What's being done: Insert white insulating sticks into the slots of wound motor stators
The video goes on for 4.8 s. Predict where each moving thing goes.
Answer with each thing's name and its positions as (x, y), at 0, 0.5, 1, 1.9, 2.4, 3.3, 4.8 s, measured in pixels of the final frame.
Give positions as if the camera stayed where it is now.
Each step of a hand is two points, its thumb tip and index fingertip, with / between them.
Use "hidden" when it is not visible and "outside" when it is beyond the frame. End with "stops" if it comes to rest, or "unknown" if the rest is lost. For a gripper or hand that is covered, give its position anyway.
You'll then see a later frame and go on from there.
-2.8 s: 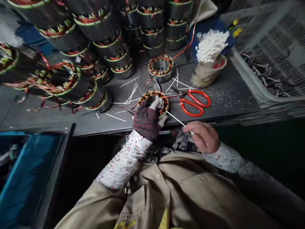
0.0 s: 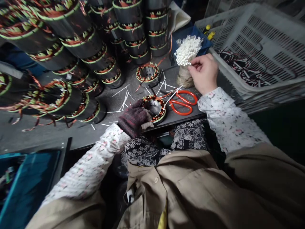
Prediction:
copper-wound motor stator: (153, 109) (147, 111) (147, 110) (148, 110) (147, 109) (156, 109) (151, 109)
white insulating stick: (173, 95) (162, 81) (162, 80) (163, 80) (162, 79) (169, 77) (150, 75)
white insulating stick: hidden (170, 117) (160, 116) (161, 117) (160, 119) (160, 102) (160, 84)
left hand: (154, 127)/(151, 124) (159, 121)/(155, 117) (156, 115)/(154, 103) (157, 116)/(159, 112) (158, 117)/(155, 116) (153, 120)/(150, 116) (159, 123)/(157, 110)
right hand: (188, 67)/(191, 66) (183, 128)/(178, 131) (159, 116)/(161, 119) (160, 115)/(163, 119) (171, 117)/(173, 129) (165, 121)/(156, 119) (180, 126)/(177, 135)

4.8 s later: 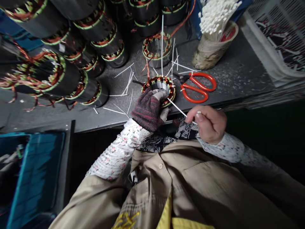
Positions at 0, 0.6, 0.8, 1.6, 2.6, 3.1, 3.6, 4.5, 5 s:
white insulating stick: (162, 45) (162, 45) (163, 46) (162, 46) (162, 45) (158, 48) (159, 49) (157, 49) (157, 48)
white insulating stick: (182, 112) (180, 113) (184, 121) (183, 116) (182, 122) (183, 117) (179, 112) (181, 123) (169, 106)
left hand: (167, 109)/(166, 94) (170, 110)/(167, 87) (169, 110)/(166, 87) (170, 110)/(170, 86) (170, 109)/(170, 87) (170, 110)/(169, 88) (168, 110)/(162, 87) (168, 109)/(159, 84) (165, 107)/(158, 84)
right hand: (195, 114)/(188, 124) (186, 110)/(181, 120) (200, 116)/(185, 122) (178, 111)/(182, 120) (169, 110)/(173, 116) (167, 106)/(174, 114) (169, 108)/(177, 108) (167, 107)/(172, 116) (166, 106)/(172, 113)

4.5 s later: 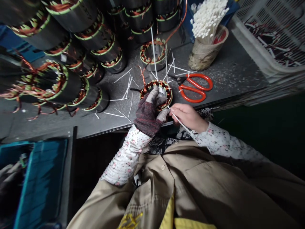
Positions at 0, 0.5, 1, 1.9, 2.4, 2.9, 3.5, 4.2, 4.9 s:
red-handled scissors: (191, 85) (191, 85) (191, 85) (191, 85) (191, 85) (192, 86) (196, 102) (184, 108) (188, 81)
white insulating stick: (154, 54) (154, 54) (155, 53) (154, 53) (163, 53) (162, 57) (150, 61) hidden hidden
white insulating stick: (166, 64) (165, 64) (168, 64) (168, 64) (168, 70) (170, 71) hidden hidden hidden
white insulating stick: (181, 123) (169, 107) (176, 107) (172, 104) (166, 100) (178, 98) (165, 114) hidden hidden
left hand: (168, 110)/(158, 87) (164, 108)/(157, 87) (165, 104)/(170, 100) (169, 108)/(164, 102) (171, 111)/(166, 110) (173, 112)/(163, 105) (168, 119)/(159, 110) (167, 120)/(159, 108) unknown
right hand: (167, 108)/(172, 116) (166, 107)/(172, 113) (174, 105)/(171, 109) (175, 107)/(175, 117) (171, 69)/(171, 88) (195, 89)/(187, 78) (187, 100)/(179, 92) (182, 109)/(177, 105) (187, 88)/(185, 83)

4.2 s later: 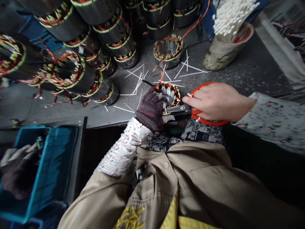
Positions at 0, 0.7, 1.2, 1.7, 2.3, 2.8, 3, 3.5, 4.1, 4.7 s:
copper-wound motor stator: (169, 52) (169, 52) (169, 52) (163, 56) (164, 89) (163, 89) stops
red-handled scissors: (194, 108) (200, 80) (197, 79) (206, 78) stops
white insulating stick: hidden hidden hidden hidden hidden (209, 78) (187, 107) (189, 108) (177, 100) (182, 101)
right hand: (192, 108)/(186, 104) (198, 88)/(197, 82) (200, 87)/(197, 82) (206, 88)/(201, 84) (229, 37)/(231, 38) (217, 112)/(209, 112) (203, 126)/(200, 131) (200, 114)/(195, 120) (178, 98)/(180, 106) (198, 100)/(195, 112)

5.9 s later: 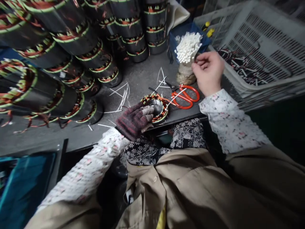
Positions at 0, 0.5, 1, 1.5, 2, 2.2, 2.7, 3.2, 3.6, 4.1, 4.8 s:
copper-wound motor stator: (155, 108) (148, 107) (148, 108) (147, 109) (148, 109) (149, 109) (149, 108) (154, 107) (157, 107) (153, 106) (152, 106)
white insulating stick: (176, 96) (166, 80) (166, 80) (166, 80) (166, 79) (167, 79) (166, 79) (170, 73) (168, 75) (153, 71) (148, 73)
white insulating stick: hidden (175, 97) (163, 116) (160, 117) (164, 116) (158, 113) (165, 118) (165, 107) (159, 93) (153, 79) (152, 80)
left hand: (152, 125)/(157, 120) (160, 119)/(157, 117) (160, 118)/(151, 100) (158, 115)/(160, 111) (158, 115)/(159, 111) (157, 115)/(158, 111) (158, 118)/(155, 118) (156, 119)/(158, 112) (154, 122)/(156, 116) (160, 119)/(154, 116) (164, 119)/(157, 102)
right hand: (192, 62)/(196, 63) (174, 119)/(175, 118) (171, 122)/(169, 125) (160, 115)/(164, 119) (171, 103)/(178, 113) (157, 115)/(166, 122) (173, 113)/(179, 123) (165, 104)/(166, 111) (177, 96)/(177, 98) (191, 64)/(193, 66) (181, 131)/(179, 134)

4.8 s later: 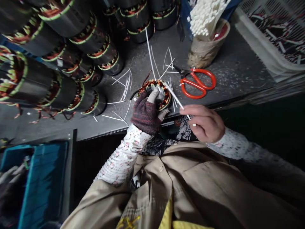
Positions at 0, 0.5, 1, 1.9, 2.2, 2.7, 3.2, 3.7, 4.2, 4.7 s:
white insulating stick: (177, 101) (179, 115) (179, 117) (176, 121) (176, 119) (174, 108) (166, 106) (166, 109) (166, 111) (164, 97)
right hand: (190, 125)/(186, 129) (192, 121)/(186, 125) (192, 118)/(187, 125) (197, 105)/(179, 116) (161, 110)/(169, 118) (168, 103)/(167, 107) (168, 106)/(174, 114) (163, 109)/(172, 114) (178, 104)/(185, 117) (175, 90)/(183, 90)

